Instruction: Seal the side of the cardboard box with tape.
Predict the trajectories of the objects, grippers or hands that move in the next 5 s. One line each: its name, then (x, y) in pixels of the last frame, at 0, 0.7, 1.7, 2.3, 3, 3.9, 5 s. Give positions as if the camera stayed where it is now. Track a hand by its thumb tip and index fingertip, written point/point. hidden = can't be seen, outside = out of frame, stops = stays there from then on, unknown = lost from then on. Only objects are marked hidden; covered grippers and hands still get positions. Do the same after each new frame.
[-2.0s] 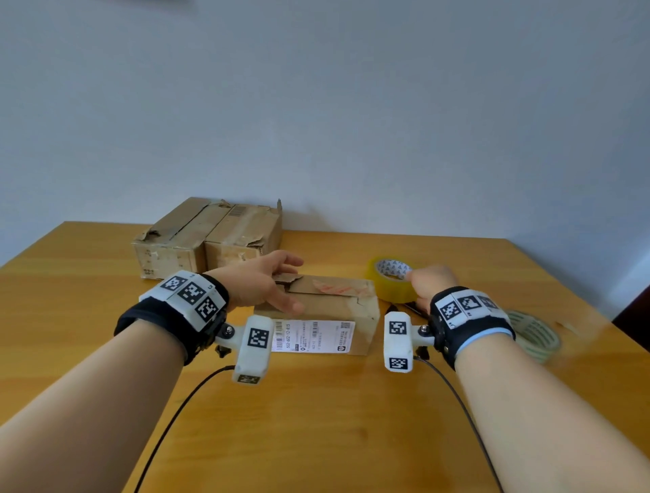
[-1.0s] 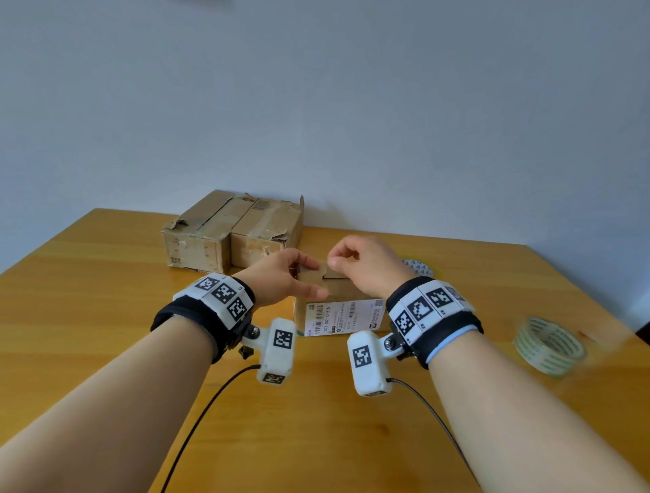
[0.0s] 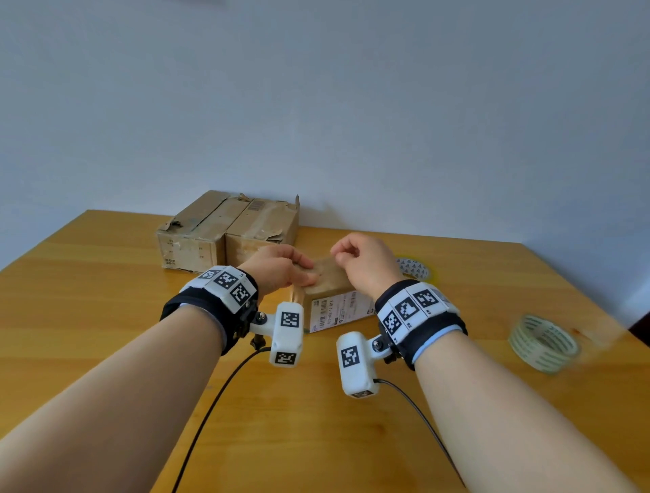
small cardboard box with white shipping label: (335, 294) (338, 287) (339, 284) (340, 271) (341, 268) (340, 266) (349, 262)
yellow tape roll: (413, 271) (413, 271) (413, 271) (413, 271) (413, 271) (405, 265) (382, 212)
left hand: (315, 284)/(313, 270) (315, 262)/(317, 254) (312, 269)/(314, 265) (309, 248)/(312, 245) (309, 255)/(312, 252) (312, 240)/(314, 239) (356, 222)/(351, 208)
right hand: (338, 251)/(330, 253) (322, 267)/(319, 266) (315, 260)/(314, 263) (373, 236)/(365, 236) (401, 250)/(389, 249) (418, 283)/(416, 275) (381, 223)/(380, 206)

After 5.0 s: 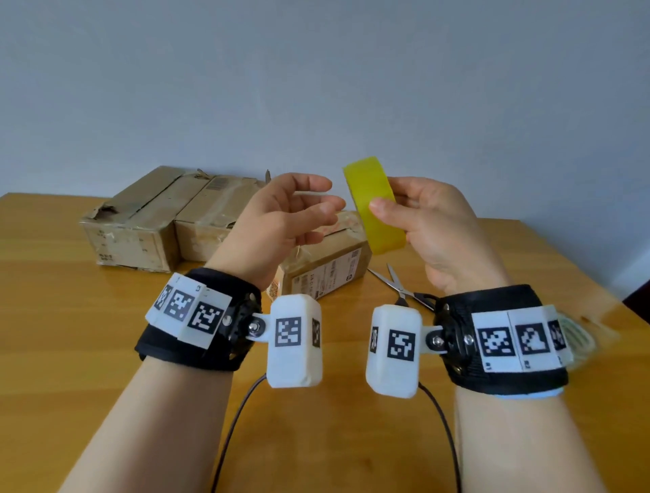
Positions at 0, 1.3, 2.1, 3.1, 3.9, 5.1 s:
yellow tape roll: (374, 205) (351, 205) (352, 197) (354, 198) (379, 180) (396, 183)
left hand: (335, 203)/(329, 185) (337, 197)/(353, 210) (328, 199)/(350, 204) (324, 198)/(352, 210) (345, 193)/(327, 149) (354, 195)/(355, 175)
right hand: (368, 203)/(366, 182) (343, 231)/(343, 205) (358, 211)/(352, 198) (354, 209)/(347, 222) (365, 194)/(356, 177) (361, 190)/(351, 171)

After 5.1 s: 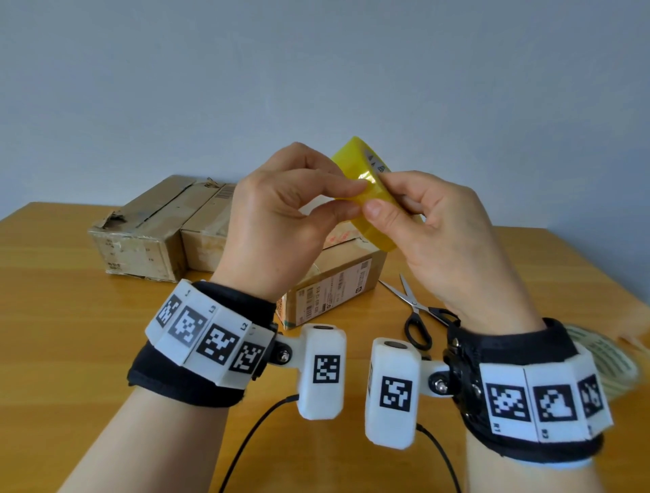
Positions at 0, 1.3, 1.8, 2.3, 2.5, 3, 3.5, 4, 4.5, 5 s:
yellow tape roll: (370, 193) (361, 184) (353, 178) (366, 193) (357, 195) (342, 194) (338, 192) (341, 194) (340, 190) (337, 189)
left hand: (358, 204)/(359, 183) (362, 198)/(306, 141) (365, 223)/(317, 142) (378, 241)/(331, 150) (370, 234)/(324, 154) (346, 216)/(308, 163) (346, 207)/(305, 159) (340, 206)/(308, 162) (346, 209)/(306, 160) (337, 207)/(304, 158)
right hand: (365, 199)/(355, 178) (372, 202)/(367, 174) (371, 206)/(357, 198) (378, 189)/(375, 214) (373, 200)/(362, 214) (359, 205)/(341, 193) (360, 199)/(335, 186) (360, 191)/(337, 188) (364, 206)/(337, 185) (368, 210)/(336, 180)

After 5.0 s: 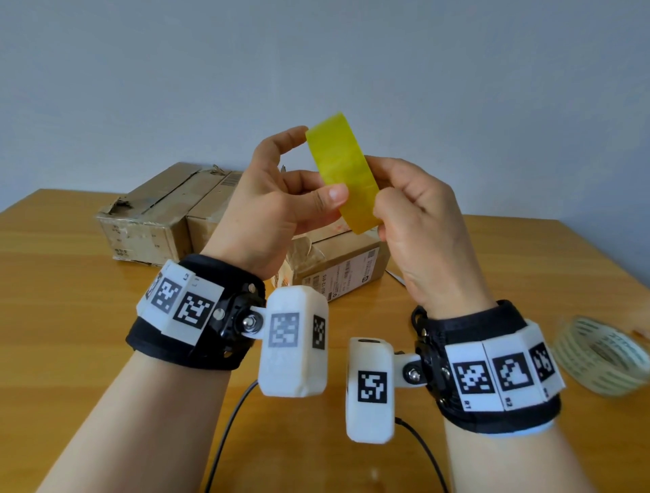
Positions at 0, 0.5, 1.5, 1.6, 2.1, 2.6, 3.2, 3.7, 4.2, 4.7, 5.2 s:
yellow tape roll: (344, 173) (341, 172) (365, 197) (366, 197) (374, 200) (367, 201) (382, 226) (398, 253) (393, 284) (409, 289) (409, 285)
left hand: (345, 191)/(311, 141) (341, 183)/(306, 141) (331, 179)/(330, 178) (326, 181)/(325, 180) (324, 171)/(329, 167) (339, 177)/(335, 178) (359, 182)/(360, 184) (308, 240)/(303, 215) (328, 258)/(305, 230) (339, 249)/(311, 237) (314, 234)/(324, 231)
right hand: (376, 194)/(343, 163) (367, 195)/(343, 158) (356, 218)/(353, 173) (356, 218)/(350, 173) (374, 209)/(369, 173) (364, 216)/(355, 176) (371, 208)/(369, 197) (389, 211)/(387, 210) (375, 237)/(377, 240) (380, 238)/(380, 242) (381, 224)/(380, 236)

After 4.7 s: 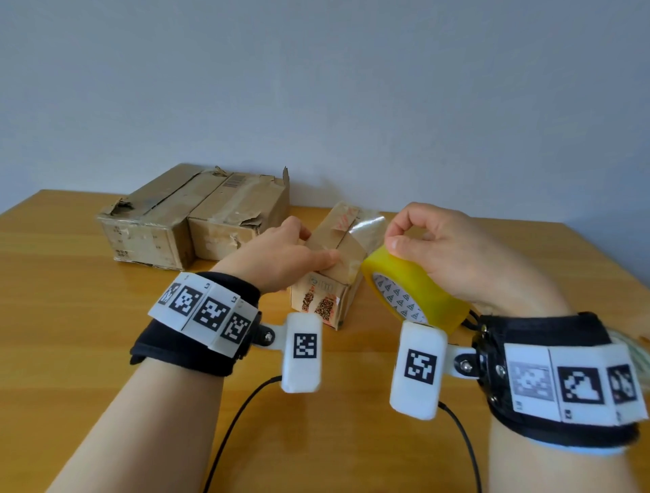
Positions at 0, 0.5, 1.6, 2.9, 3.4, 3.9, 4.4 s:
small cardboard box with white shipping label: (335, 264) (336, 263) (348, 268) (354, 282) (346, 289) (345, 289) (339, 299)
yellow tape roll: (412, 292) (413, 288) (430, 284) (445, 280) (439, 277) (444, 276) (474, 278)
left hand: (341, 251)/(313, 239) (316, 236)/(326, 233) (296, 239)/(353, 206) (347, 293)/(390, 269) (359, 305)/(389, 267) (359, 310)/(387, 255) (380, 276)/(385, 201)
right hand: (383, 240)/(383, 245) (385, 227)/(383, 238) (410, 228)/(409, 240) (424, 221)/(425, 233) (417, 221)/(418, 231) (425, 219)/(426, 230) (454, 214)/(453, 226)

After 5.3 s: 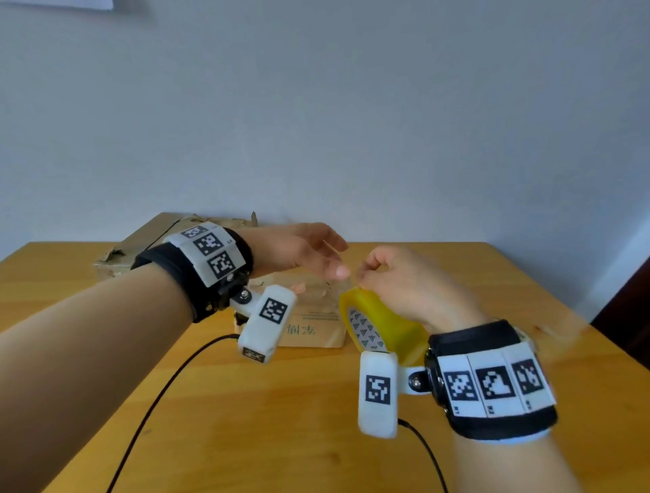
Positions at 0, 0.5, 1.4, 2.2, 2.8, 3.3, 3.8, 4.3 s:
yellow tape roll: (382, 327) (365, 379) (360, 365) (362, 363) (361, 360) (361, 361) (362, 365) (363, 370)
left hand: (352, 280)/(348, 255) (355, 274)/(354, 270) (315, 268)/(311, 275) (345, 252)/(341, 252) (342, 257)/(338, 259) (343, 261)/(339, 264) (343, 265)/(339, 267) (342, 270)/(338, 269)
right hand: (353, 268)/(354, 279) (328, 294)/(363, 289) (323, 305)/(328, 311) (345, 289)/(355, 299) (341, 289)/(349, 304) (340, 293)/(348, 310) (341, 296)/(352, 313) (338, 301)/(350, 317)

